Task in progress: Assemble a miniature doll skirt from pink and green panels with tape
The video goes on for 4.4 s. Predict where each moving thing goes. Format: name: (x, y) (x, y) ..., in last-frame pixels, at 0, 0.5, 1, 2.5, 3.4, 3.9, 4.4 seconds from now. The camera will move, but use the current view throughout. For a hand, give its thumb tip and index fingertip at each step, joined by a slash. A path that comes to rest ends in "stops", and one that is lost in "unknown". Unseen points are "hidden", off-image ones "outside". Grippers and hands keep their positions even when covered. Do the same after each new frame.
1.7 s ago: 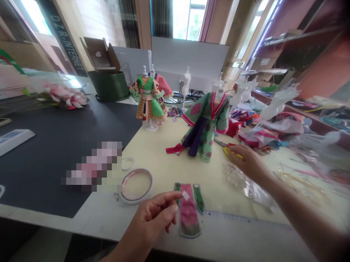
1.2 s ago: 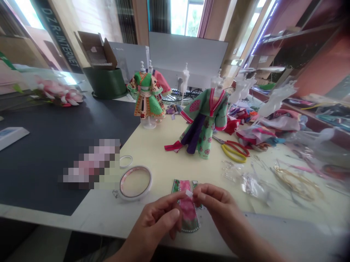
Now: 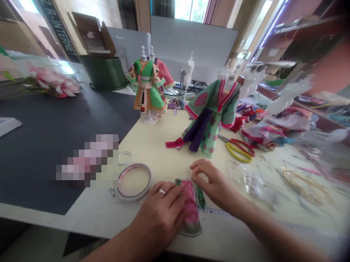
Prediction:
left hand: (184, 207)/(190, 197) (188, 208)/(189, 191) (188, 209)/(188, 190) (190, 214)/(189, 188) (188, 213)/(189, 189) (189, 213)/(189, 190) (190, 218)/(188, 191)
right hand: (196, 176)/(198, 181) (191, 175)/(192, 180) (191, 178)/(190, 183) stops

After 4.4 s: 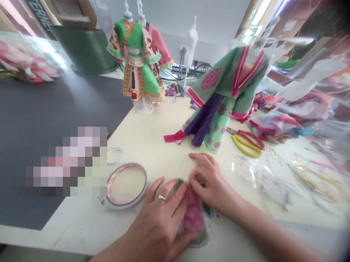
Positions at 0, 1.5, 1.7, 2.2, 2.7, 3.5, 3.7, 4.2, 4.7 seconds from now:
left hand: (194, 226)/(192, 195) (200, 240)/(195, 192) (199, 239)/(195, 193) (201, 238)/(196, 192) (203, 236)/(197, 189) stops
right hand: (195, 178)/(194, 185) (196, 180)/(195, 179) (198, 179)/(196, 175) (196, 179)/(195, 173) (197, 179)/(195, 172) (195, 180)/(192, 169) stops

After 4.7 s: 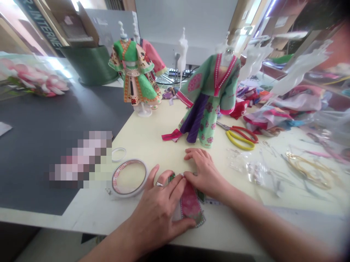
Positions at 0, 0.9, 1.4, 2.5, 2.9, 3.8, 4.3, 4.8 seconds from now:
red and yellow handled scissors: (238, 135) (238, 135) (238, 135) (238, 135) (234, 135) (230, 161) (222, 207) (211, 210)
roll of white double-sided tape: (130, 178) (130, 178) (130, 178) (130, 178) (130, 176) (140, 180) (156, 197) (152, 199)
left hand: (196, 218)/(187, 178) (195, 214)/(187, 179) (190, 212)/(187, 181) (150, 199)/(153, 188) (138, 193)/(139, 189) (139, 191)/(146, 182) (165, 217)/(172, 205) (164, 218)/(168, 206)
right hand: (189, 171)/(186, 162) (188, 172)/(186, 163) (190, 171)/(186, 161) (239, 131)/(235, 130) (239, 139)/(242, 137) unknown

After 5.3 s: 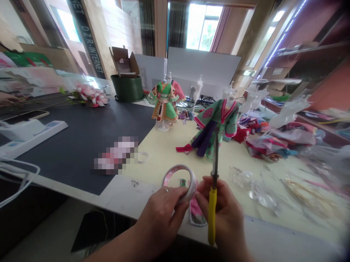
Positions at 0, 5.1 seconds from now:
roll of white double-sided tape: (179, 184) (153, 169)
left hand: (184, 201)/(189, 193) (170, 181)/(171, 180)

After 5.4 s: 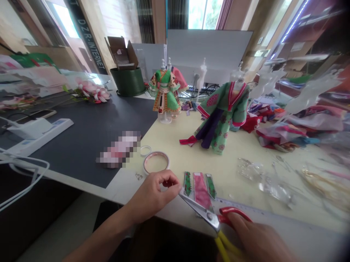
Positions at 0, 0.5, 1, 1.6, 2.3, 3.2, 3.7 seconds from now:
red and yellow handled scissors: (217, 223) (217, 224) (252, 223) (261, 151) (250, 144) stops
small white piece of tape: (181, 191) (181, 192) (177, 181) (180, 185) (179, 181) (195, 188) (207, 191)
left hand: (181, 184)/(179, 192) (181, 188)/(179, 195) (175, 177)/(174, 184) (180, 178)/(177, 189) (181, 175)/(178, 186) (191, 191)/(194, 191) (194, 201)/(203, 192)
right hand: (225, 244)/(222, 221) (225, 248)/(223, 221) (257, 246)/(248, 216) (259, 153)/(265, 150) (248, 145)/(252, 145) (198, 193)/(198, 194) (209, 189)/(213, 199)

